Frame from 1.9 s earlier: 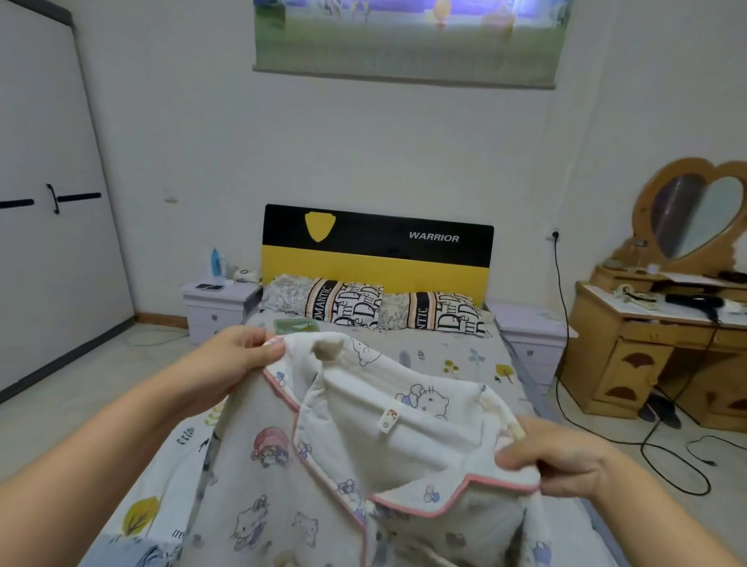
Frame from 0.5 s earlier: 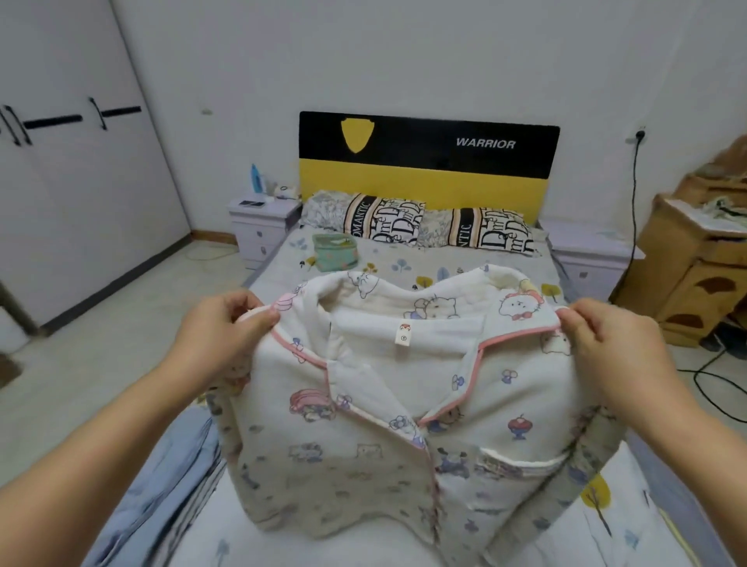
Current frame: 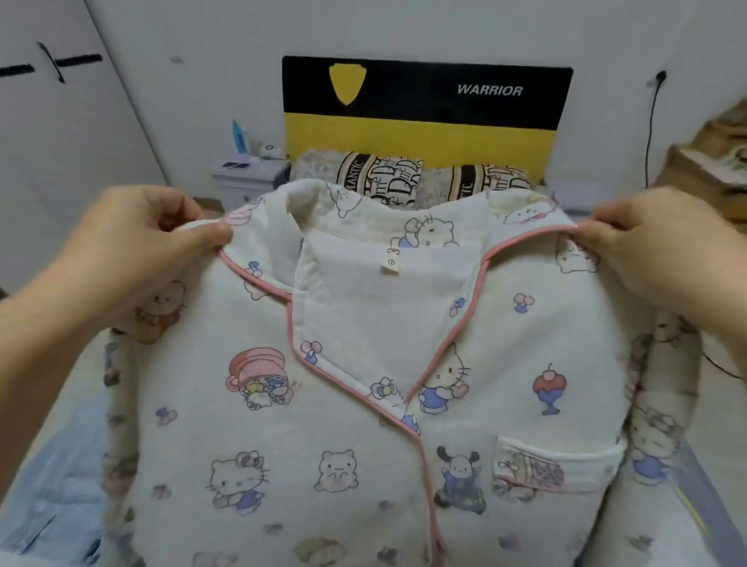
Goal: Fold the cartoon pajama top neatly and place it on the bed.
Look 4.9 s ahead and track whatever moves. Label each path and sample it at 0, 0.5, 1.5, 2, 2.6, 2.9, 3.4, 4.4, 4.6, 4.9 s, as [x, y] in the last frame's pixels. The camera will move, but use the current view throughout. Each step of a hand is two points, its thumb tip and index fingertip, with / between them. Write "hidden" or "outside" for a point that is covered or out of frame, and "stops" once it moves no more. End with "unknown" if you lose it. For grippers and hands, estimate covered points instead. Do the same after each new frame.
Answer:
cartoon pajama top with pink trim: [397, 450] [371, 460] [373, 443] [376, 445] [368, 451] [363, 453] [352, 432] [370, 460] [371, 464] [361, 460]
left hand: [238, 224]/[219, 236] [316, 379]/[311, 384] [312, 354]/[301, 346] [297, 391]/[298, 370] [297, 412]/[297, 403] [260, 427]/[257, 432] [299, 376]/[296, 382] [343, 455]/[340, 459] [322, 452]/[305, 430] [270, 429]/[274, 418]
right hand: [549, 216]/[571, 253] [439, 394]/[439, 391] [440, 367]/[457, 358] [486, 404]/[489, 388] [386, 441]/[387, 432] [362, 432]/[358, 425] [293, 409]/[295, 405] [393, 454]/[390, 437] [397, 462]/[407, 442] [389, 471]/[399, 446]

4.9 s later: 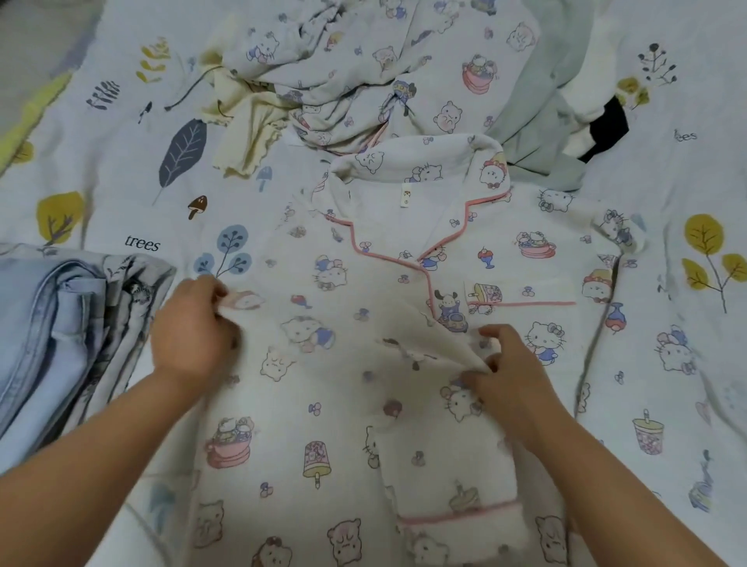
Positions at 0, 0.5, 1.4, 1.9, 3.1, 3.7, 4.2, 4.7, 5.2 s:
cartoon pajama top with pink trim: [403, 362] [409, 353] [402, 368] [442, 402] [416, 372] [432, 376] [422, 376] [423, 375] [423, 401]
left hand: [221, 319]/[225, 299] [331, 270]/[337, 238] [474, 394]/[472, 338] [729, 537]/[682, 488] [299, 342]/[283, 313] [538, 226]/[527, 202] [517, 270]/[504, 232] [407, 349]/[397, 303] [351, 409]/[352, 374]
right hand: [458, 378]/[471, 332] [475, 392]/[467, 357] [576, 390]/[607, 379] [698, 401]/[673, 386] [541, 287]/[587, 257] [559, 323]/[571, 300] [578, 250]/[589, 250] [487, 290]/[510, 243] [533, 380]/[519, 357]

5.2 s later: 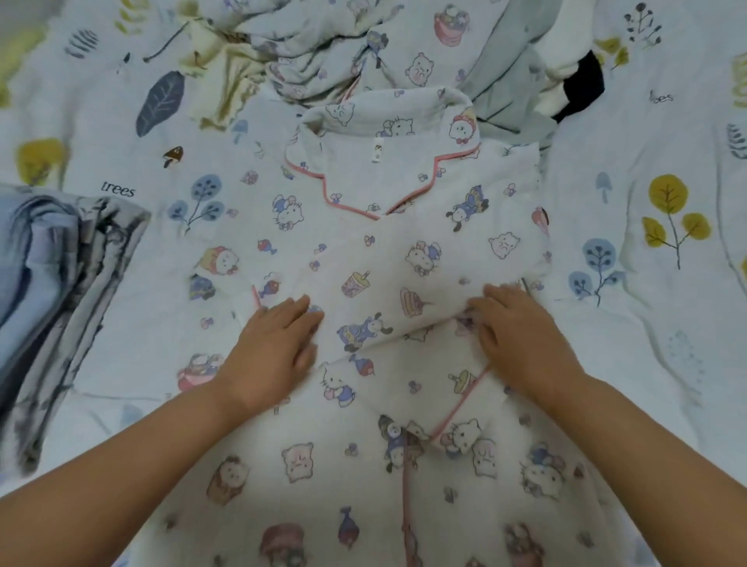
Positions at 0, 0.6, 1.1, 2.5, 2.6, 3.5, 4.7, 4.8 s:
cartoon pajama top with pink trim: [379, 339] [380, 355] [377, 337] [380, 208] [381, 215] [378, 312] [378, 306] [377, 305]
left hand: [311, 344]/[315, 315] outside/[348, 491] [252, 533]/[277, 508] [197, 115]/[201, 115] [223, 135]/[204, 123] [202, 337]/[187, 326] [322, 186]/[305, 199] [321, 178]/[309, 205]
right hand: [483, 321]/[474, 302] outside/[449, 492] outside/[512, 510] [580, 126]/[595, 104] [543, 152]/[579, 132] [528, 328]/[556, 322] [461, 189]/[462, 199] [460, 180]/[476, 201]

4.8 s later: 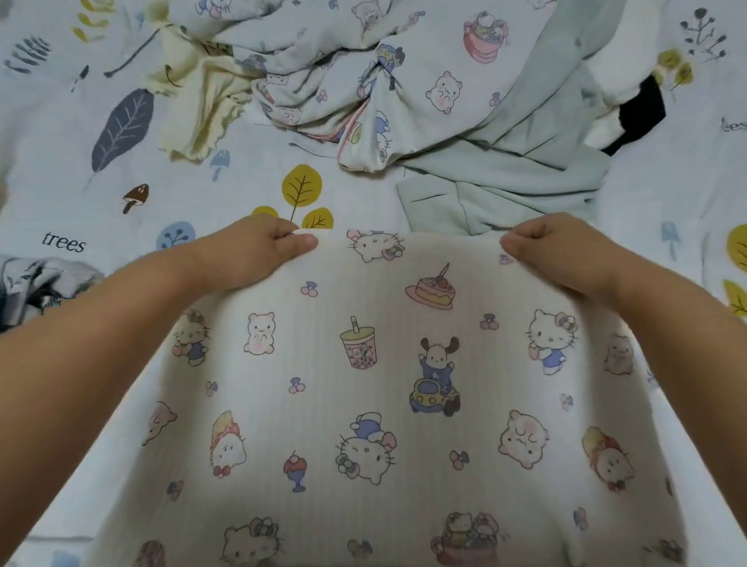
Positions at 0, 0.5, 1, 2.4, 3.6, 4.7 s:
cartoon pajama top with pink trim: [391, 403] [388, 398] [392, 412] [241, 460] [235, 419] outside
left hand: [319, 234]/[304, 264] [347, 317]/[336, 263] [364, 443]/[342, 381] [139, 332]/[242, 343] [221, 429]/[220, 365] [78, 520]/[46, 433]
right hand: [498, 239]/[520, 268] [434, 302]/[450, 249] [436, 447]/[463, 377] outside/[183, 556] [246, 495]/[301, 419] [253, 505]/[274, 418]

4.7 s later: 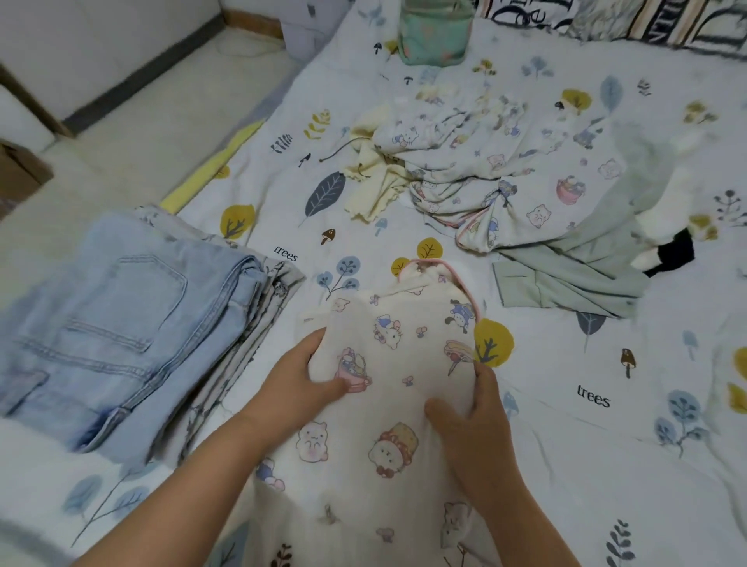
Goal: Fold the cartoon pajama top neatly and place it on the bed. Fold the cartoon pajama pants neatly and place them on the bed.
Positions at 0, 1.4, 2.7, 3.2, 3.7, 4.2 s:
cartoon pajama top with pink trim: [385, 403] [119, 322] [137, 330] [145, 297] stops
left hand: [360, 381]/[358, 338] [38, 286]/[44, 268] [75, 313]/[113, 301] [76, 310]/[109, 291] [318, 304]/[333, 275] [457, 249]/[452, 243]
right hand: [429, 402]/[448, 362] [65, 351]/[165, 300] [97, 370]/[149, 330] [118, 332]/[136, 328] [401, 340]/[412, 320] [559, 288]/[550, 274]

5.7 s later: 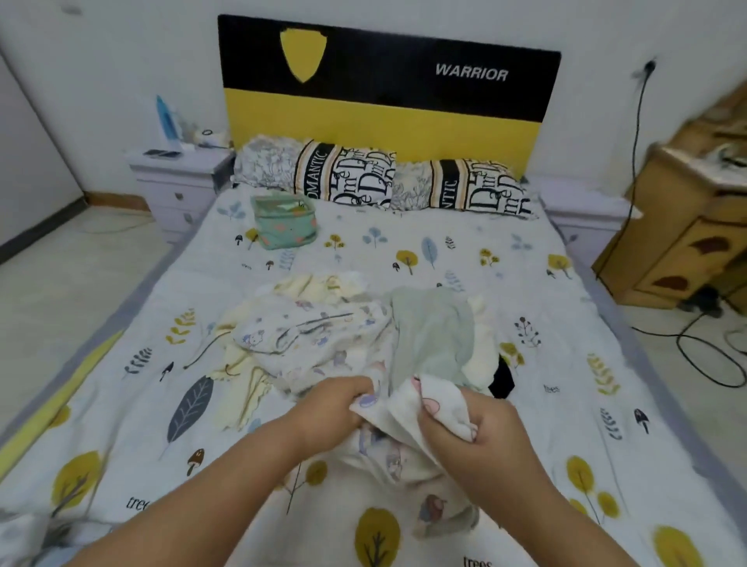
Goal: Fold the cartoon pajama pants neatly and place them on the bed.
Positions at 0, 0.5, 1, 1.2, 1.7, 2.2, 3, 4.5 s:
cartoon pajama pants: [362, 392] [323, 394] [374, 396] [442, 370] [375, 432] [285, 539] [381, 562] outside
left hand: [372, 403]/[372, 412] [356, 195]/[344, 189] unknown
right hand: [410, 403]/[408, 436] [427, 407]/[441, 283] unknown

